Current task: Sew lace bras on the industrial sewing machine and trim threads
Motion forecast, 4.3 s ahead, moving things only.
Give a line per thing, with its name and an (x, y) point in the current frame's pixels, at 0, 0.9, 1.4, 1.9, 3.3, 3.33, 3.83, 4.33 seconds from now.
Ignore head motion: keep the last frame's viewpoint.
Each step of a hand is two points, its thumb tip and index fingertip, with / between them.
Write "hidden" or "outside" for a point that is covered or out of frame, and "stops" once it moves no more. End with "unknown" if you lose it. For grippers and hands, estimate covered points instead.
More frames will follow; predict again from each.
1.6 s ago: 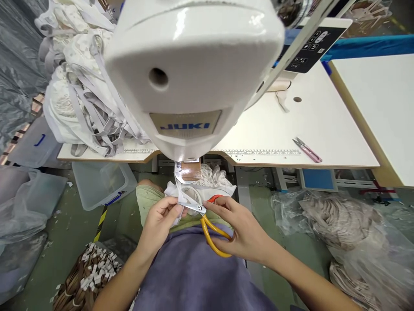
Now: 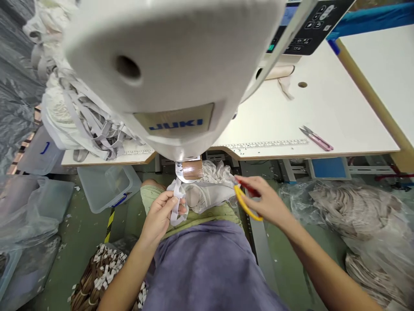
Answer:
red and yellow handled scissors: (246, 197) (276, 131) stops
pink thread snips: (317, 139) (312, 137) (191, 206) (190, 203) (206, 196) (214, 192) (278, 166) (307, 121)
white lace bra: (202, 194) (196, 196) (200, 188) (200, 187) (198, 195) (197, 195) (201, 196) (208, 205)
left hand: (179, 196)/(180, 198) (162, 186)/(159, 185) (176, 198)/(173, 193) (174, 196)/(172, 192) (179, 200)/(180, 199) (178, 200)/(178, 199) (181, 205)/(180, 204) (197, 226)/(206, 235)
right hand: (238, 192)/(234, 177) (300, 140)/(296, 143) (187, 205)/(185, 213) (187, 204)/(186, 213) (201, 201)/(204, 204) (204, 199)/(208, 201) (256, 169)/(260, 174) (299, 124)/(299, 121)

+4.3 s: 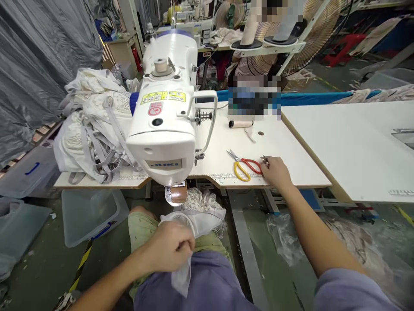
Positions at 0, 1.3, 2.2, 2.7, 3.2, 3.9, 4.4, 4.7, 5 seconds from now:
white lace bra: (192, 226) (218, 232) (189, 209) (189, 208) (189, 208) (188, 208) (189, 209) (193, 208) (193, 208)
left hand: (183, 246)/(189, 254) (265, 257)/(261, 260) (176, 201)/(179, 195) (174, 196)/(177, 195) (174, 197)/(177, 195) (169, 197)/(171, 195) (173, 200)/(176, 195) (176, 201)/(180, 196) (175, 203)/(180, 196)
right hand: (263, 163)/(263, 161) (271, 271)/(245, 227) (185, 177)/(188, 182) (186, 177)/(183, 181) (185, 175)/(187, 183) (182, 177)/(181, 178) (183, 176)/(184, 179) (185, 174)/(185, 180) (188, 173)/(185, 175)

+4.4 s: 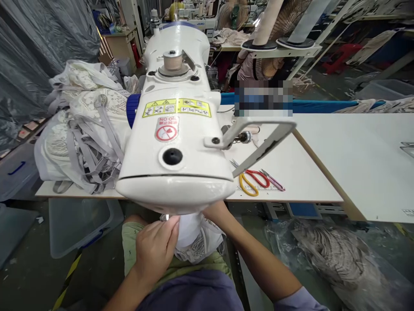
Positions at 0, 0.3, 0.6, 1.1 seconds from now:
white lace bra: (195, 236) (199, 235) (199, 235) (189, 245)
left hand: (175, 224)/(179, 218) (179, 226)/(184, 220) (177, 228)/(183, 221) (167, 238)/(173, 233)
right hand: (187, 192)/(187, 195) (189, 190)/(189, 196) (192, 190)/(189, 191) (199, 226)/(197, 229)

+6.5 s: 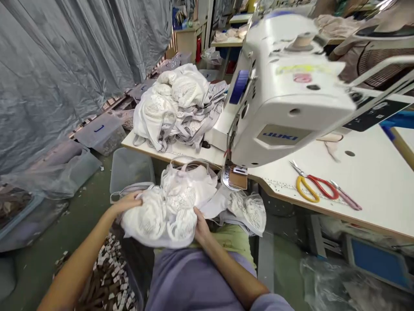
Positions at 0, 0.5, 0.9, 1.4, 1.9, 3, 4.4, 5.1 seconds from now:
bunch of white lace bras: (166, 210) (175, 203) (178, 191) stops
white lace bra: hidden hidden (185, 209) (181, 193) (196, 212) (205, 217) (215, 210) (226, 210)
left hand: (142, 203)/(146, 196) (172, 235)/(170, 219) (173, 208)/(177, 203) (154, 193)/(160, 183) (149, 207)/(150, 202) (151, 196)/(156, 189) (187, 198)/(195, 199) (203, 225)/(200, 217)
right hand: (193, 207)/(185, 207) (195, 219)/(195, 218) (186, 254)/(185, 254) (205, 195)/(195, 194) (258, 211)/(253, 205) (255, 246)/(263, 250) (227, 188)/(218, 193) (212, 201)/(204, 200)

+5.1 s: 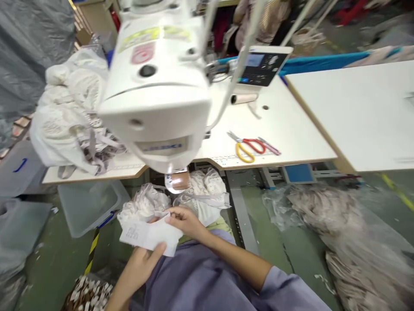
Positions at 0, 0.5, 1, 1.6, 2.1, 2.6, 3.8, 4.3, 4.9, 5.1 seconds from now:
red and yellow handled scissors: (246, 148) (246, 148) (244, 148) (218, 234) (210, 230) (208, 230) (237, 185) (239, 148) stops
pink thread snips: (270, 146) (270, 146) (270, 146) (270, 146) (270, 146) (270, 146) (270, 146) (267, 140) (223, 206) (177, 216)
white lace bra: (184, 216) (197, 227) (195, 215) (196, 212) (196, 211) (197, 209) (198, 210) (188, 210) (189, 213) (196, 209)
left hand: (164, 250)/(161, 240) (193, 223)/(188, 228) (180, 210)/(180, 210) (183, 211)/(184, 208) (185, 214)/(185, 211) (186, 216)/(186, 211) (178, 207)/(177, 207) (161, 206)/(160, 202) (161, 198)/(163, 195) (161, 200)/(164, 201)
right hand: (166, 218)/(162, 215) (198, 219)/(189, 210) (248, 149)/(249, 143) (224, 253)/(210, 219) (212, 245)/(199, 212) (203, 230)/(196, 208) (233, 184)/(232, 170) (268, 144)/(265, 135) (210, 215)/(211, 218) (174, 220)/(176, 227)

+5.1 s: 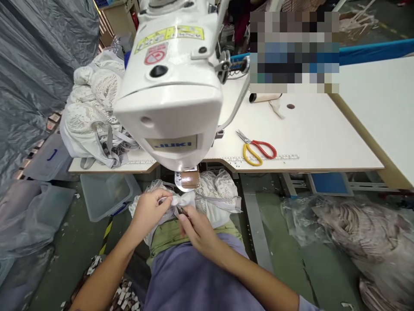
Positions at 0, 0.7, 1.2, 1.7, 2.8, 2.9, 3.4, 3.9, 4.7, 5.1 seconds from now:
pink thread snips: (183, 213) (186, 210) (187, 211) (188, 208) (289, 147) (299, 141) (286, 137) stops
white lace bra: (204, 208) (205, 207) (205, 207) (204, 207) (195, 215) (195, 216) (190, 216) (190, 219) (193, 221) (194, 222)
left hand: (169, 195)/(172, 197) (170, 199)/(174, 199) (173, 202)/(174, 203) (175, 206)/(178, 204) (167, 207)/(170, 208) (170, 212)/(176, 210) (167, 213)/(166, 218) (169, 212)/(171, 211) (173, 208)/(166, 223) (175, 205)/(171, 221)
right hand: (181, 216)/(182, 223) (178, 211)/(174, 214) (185, 209)/(187, 221) (184, 208)/(186, 212) unknown

